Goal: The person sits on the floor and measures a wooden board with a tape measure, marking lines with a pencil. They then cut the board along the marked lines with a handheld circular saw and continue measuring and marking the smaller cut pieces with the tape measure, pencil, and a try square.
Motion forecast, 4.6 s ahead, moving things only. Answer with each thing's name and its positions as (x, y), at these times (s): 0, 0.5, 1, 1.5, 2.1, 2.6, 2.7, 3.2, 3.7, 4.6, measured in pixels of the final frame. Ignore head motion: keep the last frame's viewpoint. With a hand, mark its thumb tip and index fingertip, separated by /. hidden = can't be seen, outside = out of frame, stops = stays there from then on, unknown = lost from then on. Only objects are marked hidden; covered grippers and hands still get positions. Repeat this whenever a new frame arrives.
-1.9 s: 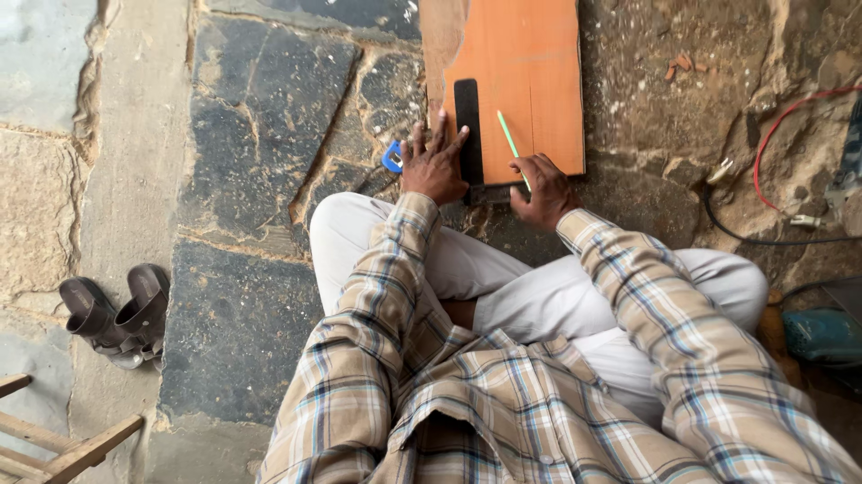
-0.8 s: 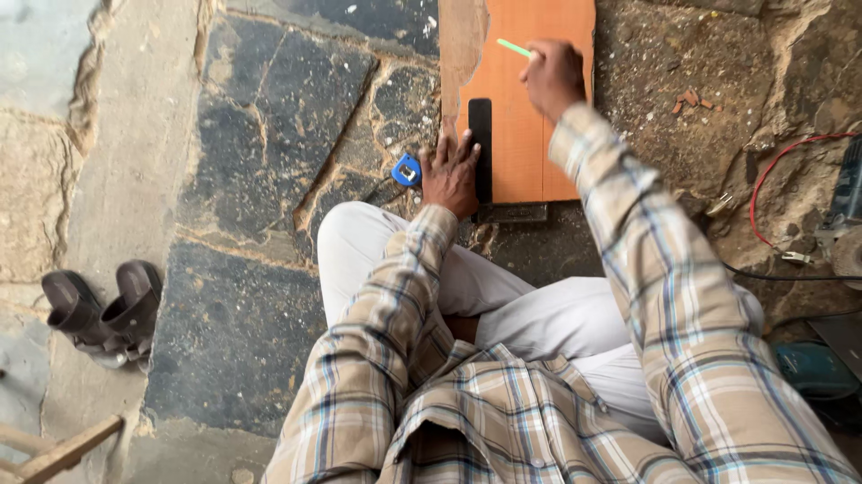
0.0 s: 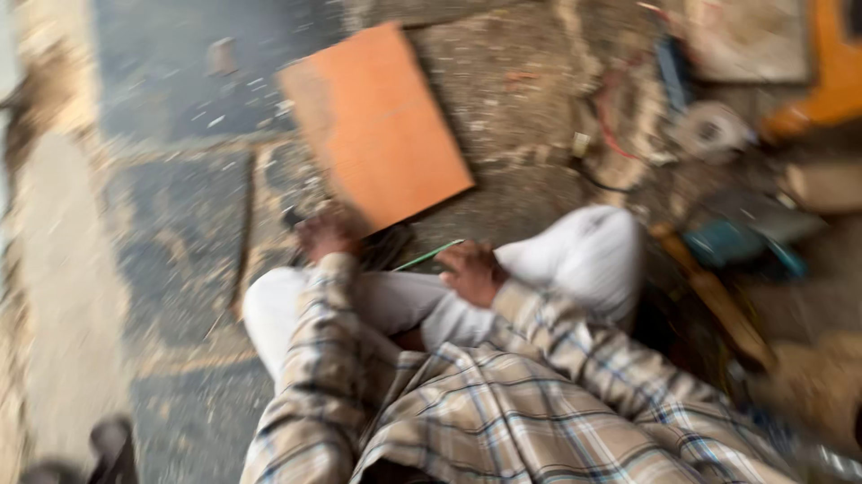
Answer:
teal handheld circular saw: (743, 235) (743, 235) (725, 239) (670, 150) (505, 75) (515, 73) stops
black power cord with yellowish plug: (580, 145) (580, 145) (580, 145) hidden hidden (602, 137) (606, 141) (614, 152) (438, 96) (721, 334)
turned wooden mallet: (714, 298) (714, 298) (714, 298) (714, 298) (714, 298) (714, 298) (714, 298) (714, 298) (714, 298) (726, 224)
left hand: (351, 225)/(328, 197) (353, 226)/(347, 198) (363, 234)/(352, 218) (377, 226)/(369, 208) (378, 235)/(377, 226) (453, 228)/(460, 204) (542, 247)/(548, 205) (594, 194)/(604, 191) (521, 112)/(512, 112) (648, 322)/(724, 343)
right hand: (443, 279)/(440, 258) (740, 276)/(746, 274) (760, 270)/(765, 269) (704, 140)/(701, 143) (543, 38)/(539, 51) (671, 206)/(670, 207) (712, 199)/(695, 174) outside (626, 319)/(628, 301) (668, 236)/(674, 220)

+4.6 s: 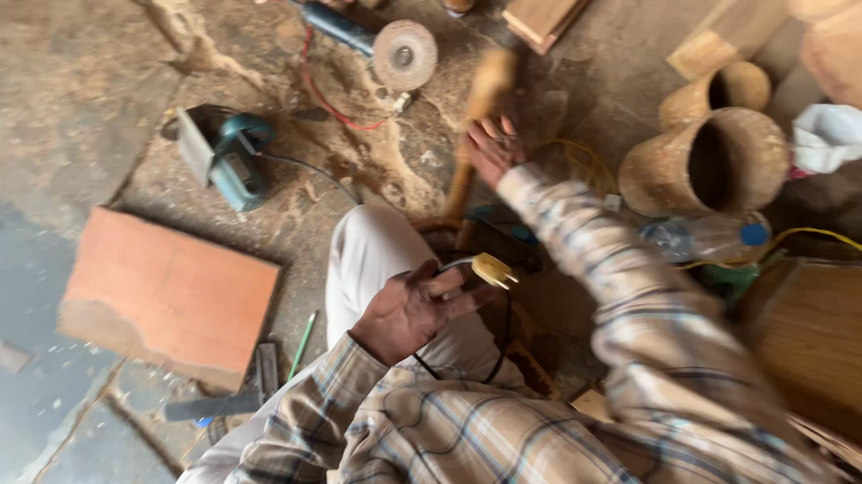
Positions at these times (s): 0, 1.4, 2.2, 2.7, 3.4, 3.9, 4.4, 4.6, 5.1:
black power cord with yellowish plug: (492, 270) (453, 171) (448, 173) (461, 190) (466, 185) (475, 182) (478, 183) (512, 167) (545, 149)
yellow extension wire with white socket: (612, 203) (625, 16) (483, 187) (483, 187) outside (493, 176) (490, 180) (524, 162) (563, 140)
turned wooden mallet: (481, 121) (441, 96) stops
left hand: (445, 299)/(497, 278) (427, 173)/(434, 195) (427, 174)/(433, 185) (446, 190)/(447, 195) (467, 188)/(461, 180) (469, 184)/(466, 179) (477, 187)/(474, 179) (482, 208)/(473, 171) (427, 251)/(414, 222)
right hand: (474, 149)/(465, 133) (618, 63)/(617, 66) (470, 262)/(479, 254) (553, 207)/(540, 192) (663, 80)/(669, 65) (510, 172)/(515, 185) (498, 175)/(507, 186) (519, 158)/(524, 168) (501, 299)/(500, 288)

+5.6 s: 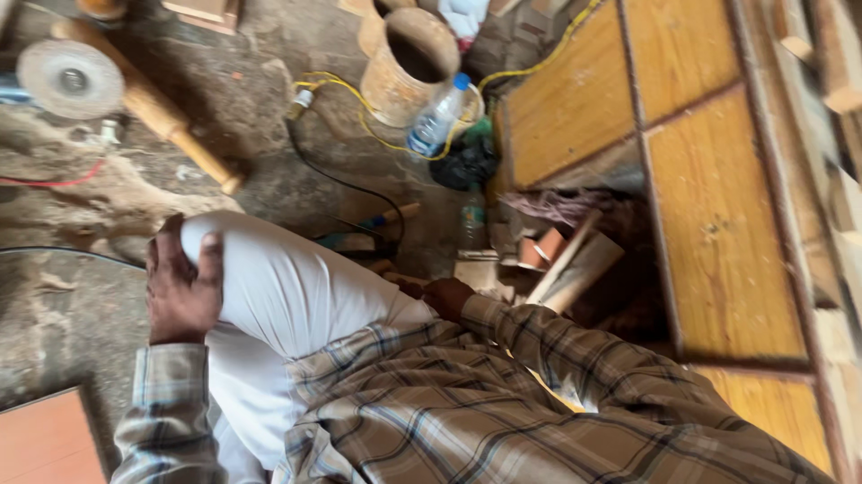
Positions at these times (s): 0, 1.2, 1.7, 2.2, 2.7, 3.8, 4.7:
orange laminated wooden board: (47, 444) (47, 444) (47, 444) (47, 444) outside outside outside
small pale wood block: (566, 262) (566, 262) (562, 259) (391, 213) (166, 370) (79, 393) (31, 467)
left hand: (217, 239)/(174, 215) (167, 383)/(128, 379) (158, 387)/(123, 383) outside outside outside outside
right hand: (424, 299)/(424, 298) (551, 251)/(583, 246) (571, 229)/(620, 223) (407, 210)/(386, 177) (188, 376)/(148, 335) (100, 386)/(84, 363) outside

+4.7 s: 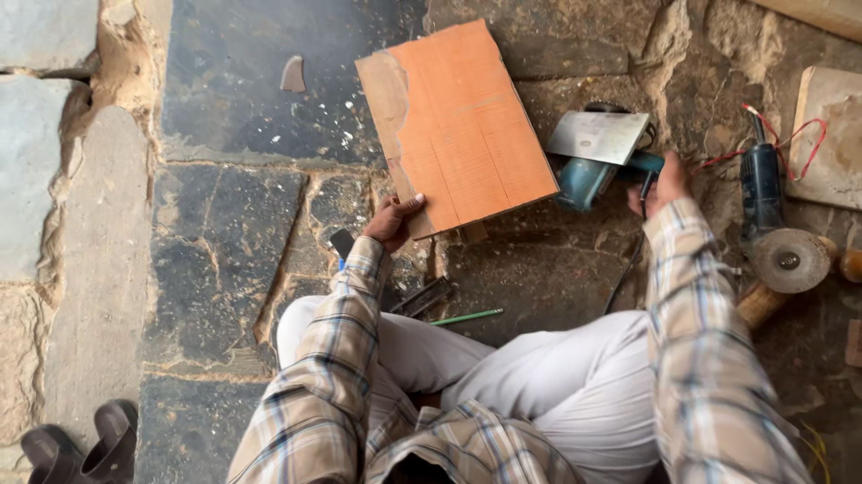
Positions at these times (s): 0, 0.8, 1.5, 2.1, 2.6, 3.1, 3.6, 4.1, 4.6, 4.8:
teal handheld circular saw: (601, 156) (614, 233) (570, 239) (567, 234) (567, 228) (561, 213) (556, 197) (552, 180) (547, 161) (545, 153)
left hand: (423, 194)/(427, 190) (436, 175)/(402, 191) (442, 174)/(410, 193) stops
right hand: (668, 145)/(645, 168) (609, 243)/(617, 241) (565, 252)/(575, 255) (565, 244)/(575, 248) (564, 238)/(573, 241) (559, 223)/(570, 227) (554, 205)/(564, 209) (549, 188)/(557, 189) (543, 163)/(552, 167) (541, 156)/(550, 160)

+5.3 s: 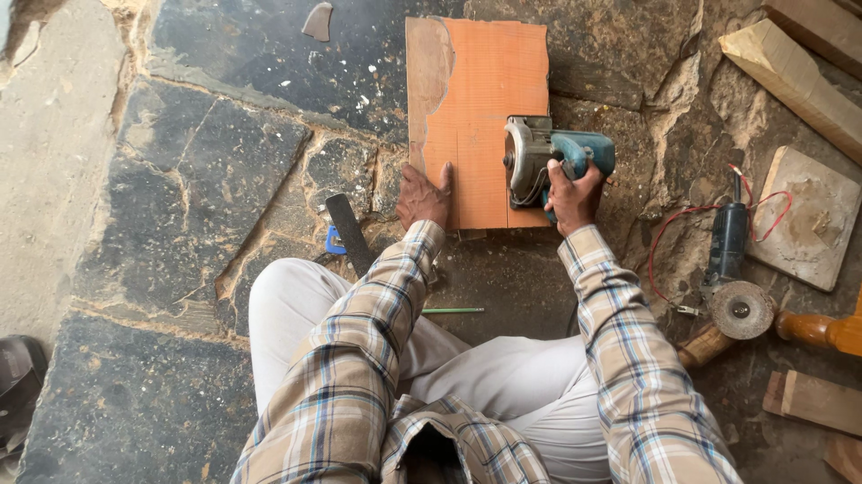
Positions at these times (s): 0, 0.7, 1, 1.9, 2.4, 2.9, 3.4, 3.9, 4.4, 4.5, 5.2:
orange laminated wooden board: (478, 122) (480, 124) (506, 149) (516, 165) (519, 165) stops
teal handheld circular saw: (558, 160) (561, 265) (597, 255) (567, 264) (561, 263) (580, 268) (560, 263) (560, 255) (558, 248) (559, 245) (559, 224)
left hand: (449, 165)/(415, 175) (448, 163)/(415, 173) (464, 132)/(432, 111) (463, 138)/(429, 101) (470, 142)/(434, 100) (465, 141)/(430, 99) (469, 141)/(433, 98) (471, 141)/(434, 99) stops
right hand: (550, 162)/(556, 166) (584, 270)/(585, 274) (622, 268)/(621, 271) (563, 274)/(573, 276) (558, 269)/(567, 273) (572, 277)/(582, 281) (554, 271)/(564, 276) (557, 265)/(566, 270) (554, 257)/(563, 262) (554, 253)/(563, 259) (553, 231)/(561, 238)

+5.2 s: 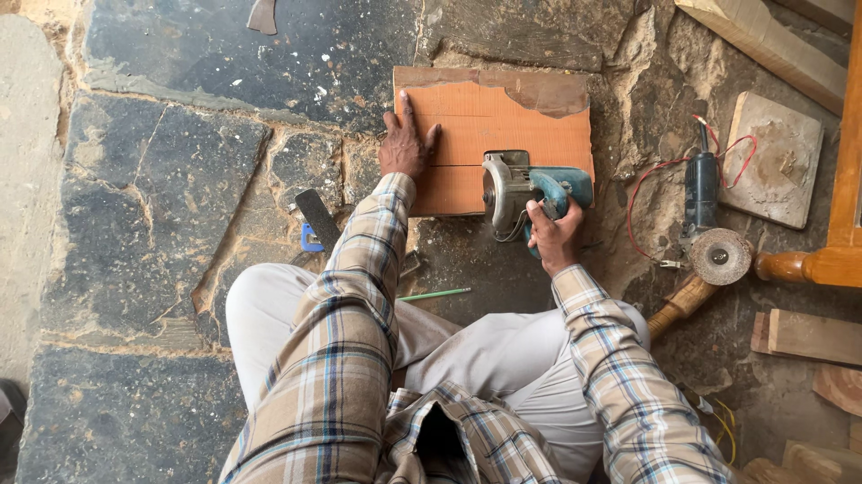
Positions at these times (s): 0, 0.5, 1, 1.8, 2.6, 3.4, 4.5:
orange laminated wooden board: (493, 141) (494, 139) (492, 140) (493, 142) (492, 148) (521, 144) (535, 144)
teal handheld circular saw: (535, 194) (534, 179) (533, 164) (531, 133) (527, 77) (634, 145) (664, 169)
square orange board offcut: hidden hidden hidden hidden hidden (385, 127) (360, 105)
left hand: (438, 126)/(397, 88) (439, 126)/(399, 89) (438, 126)/(403, 91) (437, 130)/(405, 95) (434, 136)/(402, 102) (358, 114)/(337, 94) (506, 192)/(490, 198)
right hand: (529, 202)/(539, 208) (528, 186)/(537, 190) (528, 170)/(539, 174) (526, 135)/(535, 140) (520, 64)/(533, 68) (687, 138)/(672, 153) (530, 171)/(547, 178)

